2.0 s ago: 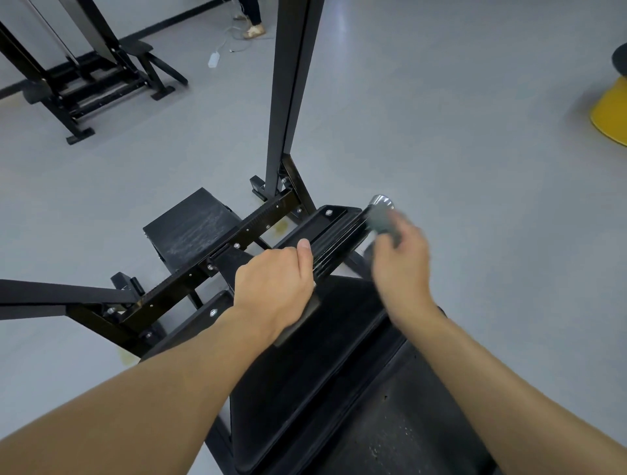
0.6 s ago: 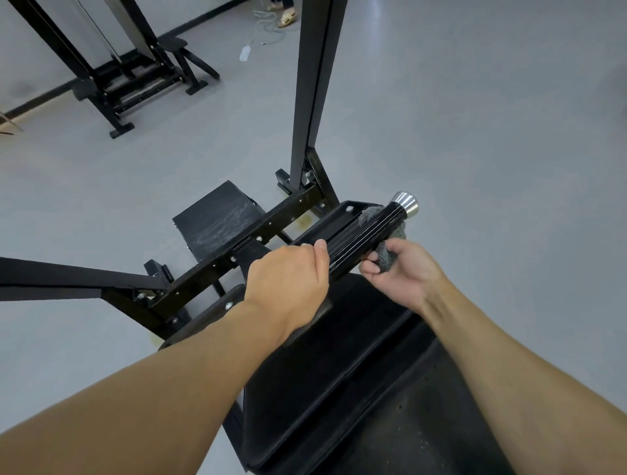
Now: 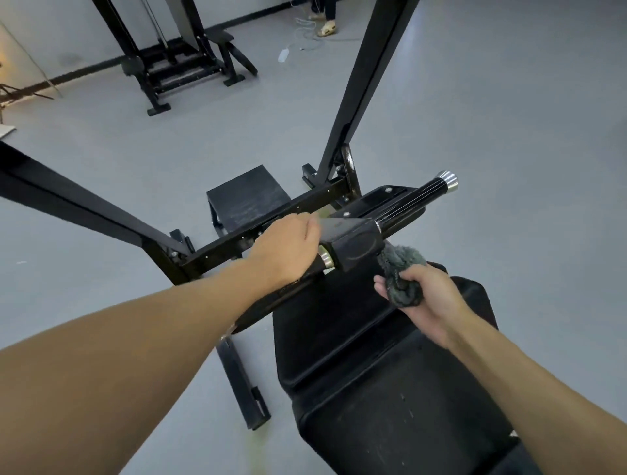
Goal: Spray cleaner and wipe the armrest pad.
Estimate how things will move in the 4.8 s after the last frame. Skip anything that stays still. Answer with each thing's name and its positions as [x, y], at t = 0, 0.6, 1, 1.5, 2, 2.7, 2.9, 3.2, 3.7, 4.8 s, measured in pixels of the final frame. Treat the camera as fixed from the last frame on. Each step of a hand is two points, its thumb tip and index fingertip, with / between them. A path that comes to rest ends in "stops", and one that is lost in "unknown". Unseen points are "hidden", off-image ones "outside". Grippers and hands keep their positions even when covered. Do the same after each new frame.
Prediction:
gray scouring cloth: [400, 274] [315, 253] [307, 251] [239, 294] [239, 309] [286, 322] [306, 300] [259, 346] hidden hidden
left hand: [313, 215]/[311, 242] [246, 326]/[231, 319] [244, 325]/[234, 319] [242, 330]/[234, 331] [241, 330]/[233, 331] [243, 328]/[234, 325] stops
right hand: [399, 274]/[389, 262] [300, 270]/[304, 251] [291, 273]/[297, 255] [235, 307]/[228, 295] [233, 321]/[222, 309] [287, 303]/[283, 303] [308, 283]/[304, 288] [256, 329]/[242, 332] [265, 263]/[276, 252] [243, 283]/[252, 299]

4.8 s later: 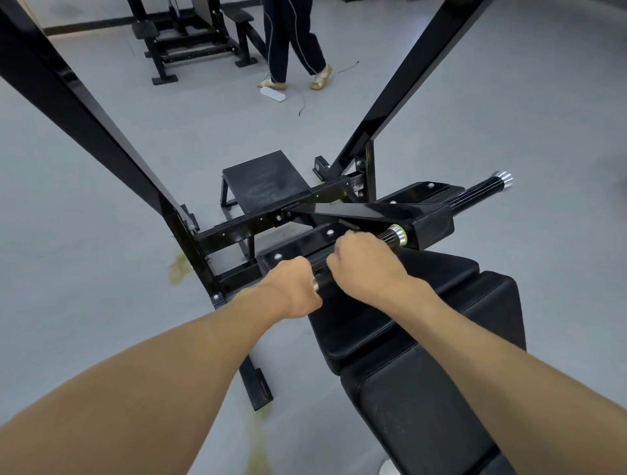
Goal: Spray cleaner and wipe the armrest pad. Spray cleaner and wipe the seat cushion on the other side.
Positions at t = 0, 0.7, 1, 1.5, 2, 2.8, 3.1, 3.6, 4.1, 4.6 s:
gray scouring cloth: hidden [335, 307] [413, 338] outside outside [325, 432] [357, 409] outside outside outside
green spray bottle with white nozzle: hidden outside outside outside outside [286, 429] [263, 416] [271, 455] outside outside
left hand: [311, 297]/[308, 292] [316, 293]/[307, 287] [360, 315]/[372, 265] outside outside [330, 434]/[338, 418] [282, 394]/[292, 383] [281, 464]/[297, 440] outside outside
right hand: [331, 249]/[342, 264] [336, 294]/[327, 288] [420, 328]/[404, 319] outside outside [296, 433]/[289, 439] [343, 410]/[340, 401] outside outside outside

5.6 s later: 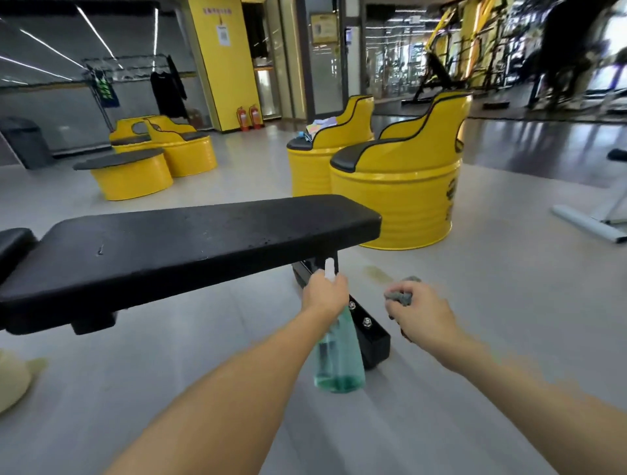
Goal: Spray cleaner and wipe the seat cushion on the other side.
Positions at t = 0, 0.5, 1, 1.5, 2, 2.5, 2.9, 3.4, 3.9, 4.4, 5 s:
gray scouring cloth: [402, 297] [372, 355] [363, 276] [355, 226] [364, 232] [353, 240] [333, 240] [326, 246] [298, 251] [222, 269] [159, 295]
green spray bottle with white nozzle: [337, 340] [321, 396] [325, 376] stops
left hand: [339, 275]/[337, 271] [335, 363]/[339, 346] [317, 258]/[333, 256] [331, 228]/[338, 219] [332, 225]/[341, 217] [299, 229]/[311, 224] [280, 234]/[289, 229] [264, 236]/[271, 234] [218, 247]/[235, 241] [133, 263]/[161, 254] [54, 274]/[95, 266]
right hand: [389, 302]/[382, 297] [364, 352]/[356, 348] [354, 269]/[375, 260] [354, 233]/[359, 219] [356, 237]/[361, 233] [350, 245]/[355, 236] [331, 246]/[331, 242] [323, 251]/[323, 245] [293, 261]/[293, 255] [214, 279]/[216, 272] [157, 306]/[153, 299]

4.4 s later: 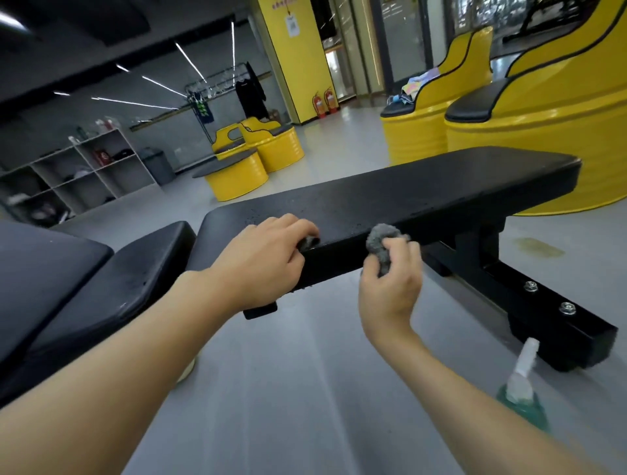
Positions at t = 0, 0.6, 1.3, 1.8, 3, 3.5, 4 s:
gray scouring cloth: [383, 245] [320, 278] [256, 295] [218, 305] [2, 394] outside outside
left hand: [295, 243]/[317, 232] [227, 257]/[259, 248] [189, 275]/[227, 252] [163, 285]/[207, 264] outside outside outside
right hand: [375, 257]/[376, 249] [319, 290]/[316, 283] [248, 308]/[247, 299] [214, 320]/[211, 310] [20, 385]/[15, 396] outside outside

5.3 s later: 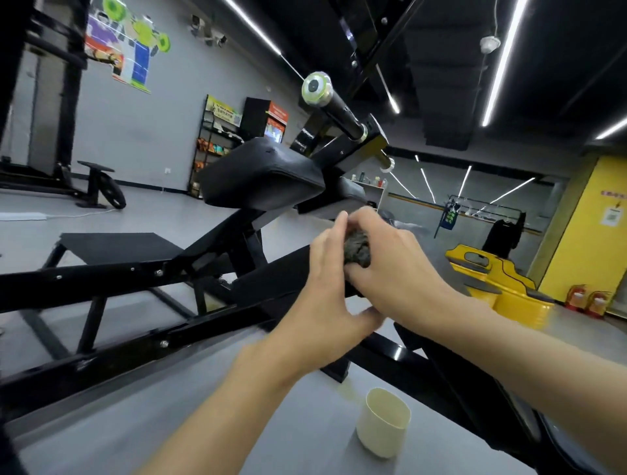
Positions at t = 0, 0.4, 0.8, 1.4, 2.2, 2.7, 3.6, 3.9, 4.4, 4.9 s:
gray scouring cloth: [357, 250] [318, 262] [304, 264] [283, 275] [288, 263] outside hidden hidden hidden outside
left hand: [378, 304]/[347, 216] [320, 275]/[317, 245] [307, 270]/[306, 245] [276, 284]/[279, 268] [293, 260]/[295, 269] outside unknown
right hand: [349, 258]/[345, 229] [348, 254]/[323, 221] [335, 263]/[326, 222] [324, 269]/[322, 225] [317, 283]/[315, 226] outside unknown

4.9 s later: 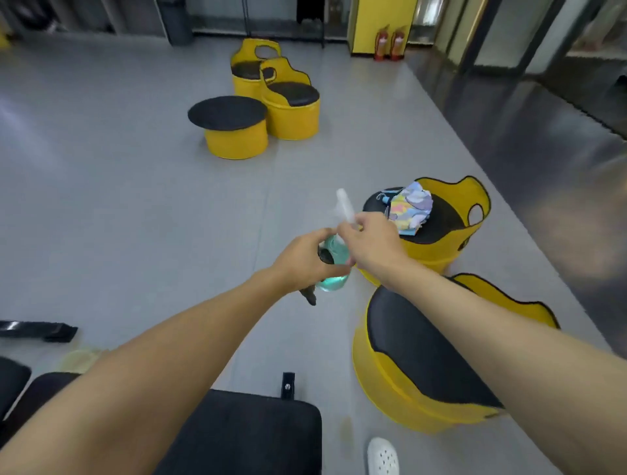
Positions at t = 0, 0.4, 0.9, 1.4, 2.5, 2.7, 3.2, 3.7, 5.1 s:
gray scouring cloth: [315, 275] [239, 195] [77, 150] outside [244, 309] [251, 324] [227, 341] [157, 332] [28, 335]
green spray bottle with white nozzle: [335, 256] [255, 176] [89, 130] outside [215, 303] [229, 325] [198, 336] [124, 318] [28, 340]
left hand: [349, 270]/[346, 238] [264, 176]/[257, 169] [95, 129]/[84, 129] outside [242, 314]/[243, 314] [251, 328]/[251, 326] [225, 346]/[225, 347] [146, 336]/[147, 335] [11, 336]/[12, 337]
right hand: [345, 227]/[348, 241] [240, 159]/[242, 158] [52, 115]/[66, 126] outside [230, 311]/[226, 308] [245, 331]/[241, 328] [207, 347]/[204, 345] [117, 331]/[116, 330] [4, 351]/[10, 348]

